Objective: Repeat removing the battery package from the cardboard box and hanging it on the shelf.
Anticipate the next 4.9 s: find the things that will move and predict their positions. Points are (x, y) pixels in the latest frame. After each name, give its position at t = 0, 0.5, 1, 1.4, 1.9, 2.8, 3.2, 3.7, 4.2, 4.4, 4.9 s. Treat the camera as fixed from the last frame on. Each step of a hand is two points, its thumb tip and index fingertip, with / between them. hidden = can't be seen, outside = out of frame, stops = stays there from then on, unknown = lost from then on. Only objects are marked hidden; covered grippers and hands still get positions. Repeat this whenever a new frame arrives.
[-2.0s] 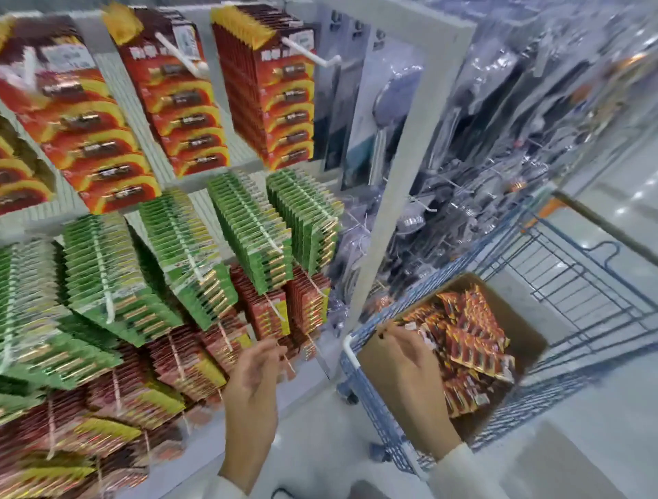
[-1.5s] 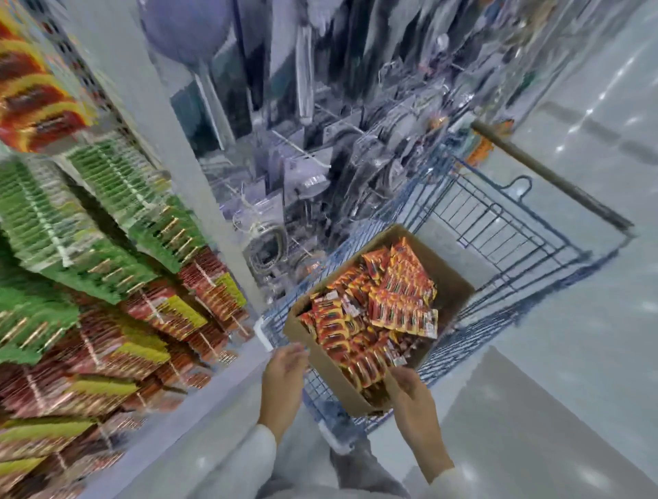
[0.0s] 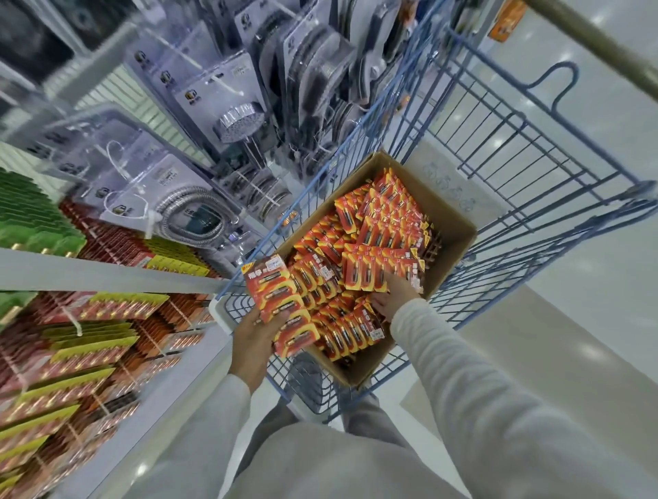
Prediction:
red and yellow battery pack: (280, 307) (242, 350) (11, 487) outside hidden hidden hidden hidden outside outside outside
red and yellow battery pack: (382, 270) (385, 261) (195, 336) outside outside outside outside outside outside outside outside
left hand: (288, 313)/(282, 300) (251, 349)/(236, 327) unknown
right hand: (380, 277)/(381, 283) (393, 265)/(394, 255) (157, 338)/(142, 344) outside outside outside unknown

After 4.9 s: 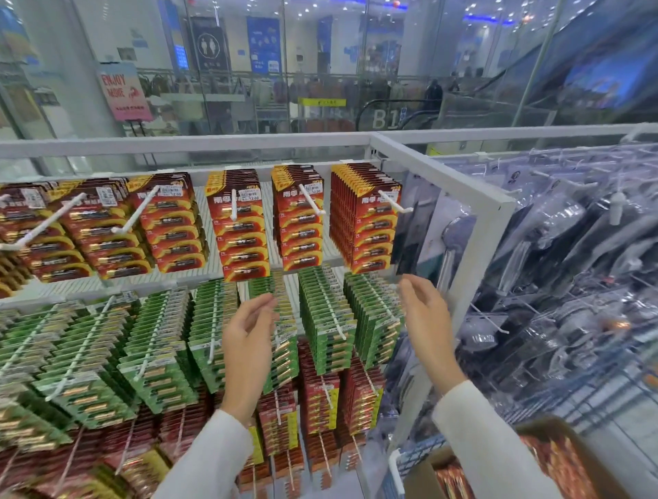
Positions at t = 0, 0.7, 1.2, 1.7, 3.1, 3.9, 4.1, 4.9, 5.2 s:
red and yellow battery pack: hidden outside outside outside outside (341, 435) (290, 418) (249, 279) (245, 282)
red and yellow battery pack: hidden hidden outside outside outside (419, 439) (383, 423) (354, 390) (354, 378)
left hand: (267, 307)/(274, 295) (373, 494)/(383, 489) outside outside/(514, 480) outside (313, 420)/(321, 414) (265, 403)/(275, 394) (218, 268)/(239, 260) (214, 266)/(232, 260)
right hand: (407, 279)/(399, 274) outside outside outside outside (436, 414)/(422, 418) (396, 390)/(379, 392) (362, 349)/(345, 359) (363, 338)/(345, 348)

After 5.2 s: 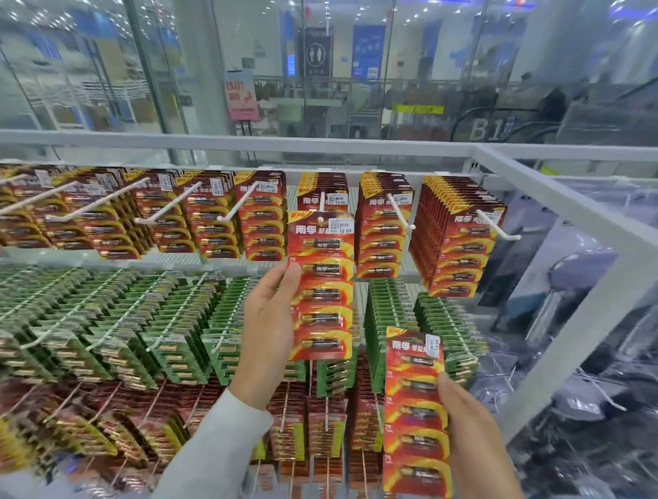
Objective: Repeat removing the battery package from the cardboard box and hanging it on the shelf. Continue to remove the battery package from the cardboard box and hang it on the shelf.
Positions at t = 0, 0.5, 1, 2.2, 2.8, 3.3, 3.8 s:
red and yellow battery pack: (321, 286) (320, 247) (320, 245) (322, 239) stops
red and yellow battery pack: (415, 412) (415, 303) (400, 286) (384, 240) stops
left hand: (295, 265)/(312, 262) (300, 228)/(318, 231) (301, 230)/(315, 234) (305, 345)/(313, 341) outside outside outside
right hand: (434, 372)/(410, 375) (449, 268)/(422, 272) (430, 249)/(403, 267) (437, 384)/(436, 370) outside outside outside

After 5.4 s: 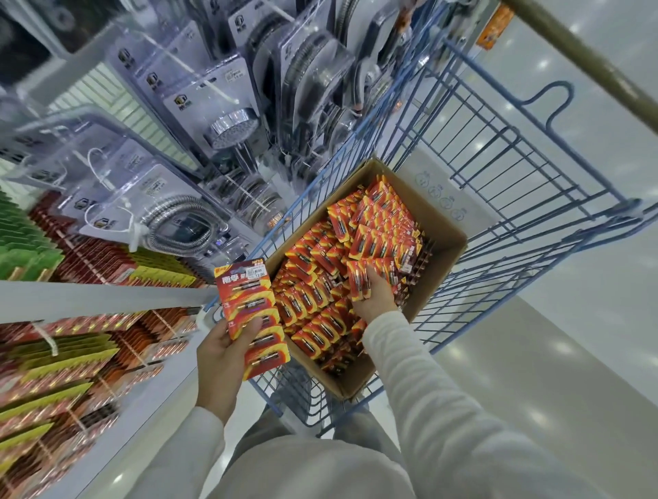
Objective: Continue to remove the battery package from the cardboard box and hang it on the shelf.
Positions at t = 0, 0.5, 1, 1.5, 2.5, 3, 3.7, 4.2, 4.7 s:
red and yellow battery pack: (252, 317) (218, 343) outside outside hidden hidden hidden hidden hidden
red and yellow battery pack: (372, 278) (337, 285) (153, 361) outside outside hidden hidden hidden hidden
left hand: (255, 318)/(251, 310) (205, 352)/(204, 336) outside outside unknown
right hand: (350, 290)/(361, 270) (325, 312)/(330, 286) (128, 425)/(122, 389) outside outside unknown

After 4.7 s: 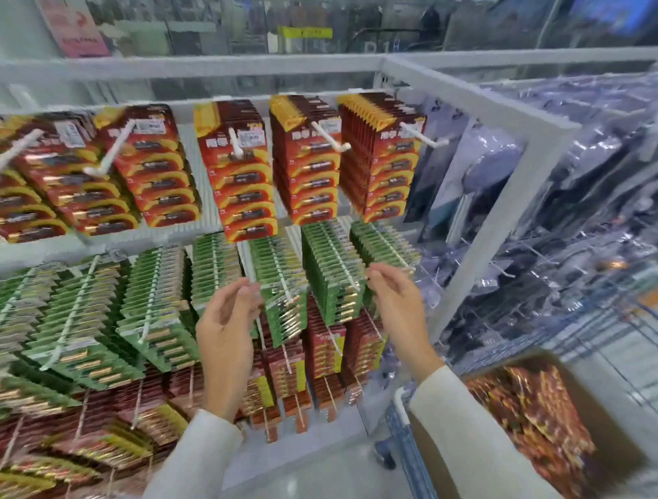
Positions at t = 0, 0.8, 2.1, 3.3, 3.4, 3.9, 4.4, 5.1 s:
red and yellow battery pack: hidden hidden (564, 416) (527, 401) (532, 398) (464, 392) (275, 391) (111, 272)
red and yellow battery pack: hidden hidden hidden (581, 418) (583, 417) (526, 388) (359, 362) (299, 340)
left hand: (251, 294)/(256, 284) (507, 451)/(509, 448) (554, 424)/(544, 407) (521, 406)/(514, 398) (519, 400)/(515, 394) (451, 402)/(446, 387) (243, 393)/(246, 379) (75, 277)/(111, 267)
right hand: (376, 279)/(370, 272) outside (619, 496)/(608, 493) (582, 423)/(569, 424) (583, 422)/(575, 419) (536, 412)/(521, 380) (361, 377)/(352, 350) (301, 340)/(287, 332)

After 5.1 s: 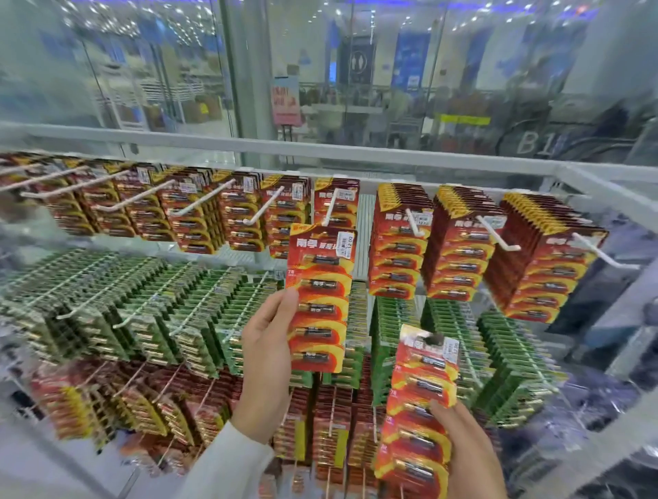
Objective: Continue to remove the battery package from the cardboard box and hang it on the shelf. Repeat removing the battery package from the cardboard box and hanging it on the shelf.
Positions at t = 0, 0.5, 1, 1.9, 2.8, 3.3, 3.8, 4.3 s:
red and yellow battery pack: (319, 298) (316, 294) (325, 269) (334, 234) (342, 233) hidden hidden hidden
red and yellow battery pack: (419, 412) (411, 413) (436, 382) (485, 293) (470, 261) (470, 261) hidden hidden
left hand: (293, 293)/(314, 294) (289, 288)/(311, 287) (304, 260)/(318, 261) (318, 229)/(328, 233) (317, 334)/(322, 325) outside outside outside
right hand: (423, 413)/(413, 399) (410, 397)/(411, 390) (457, 354)/(453, 349) (512, 278)/(489, 278) (540, 427)/(532, 418) outside outside outside

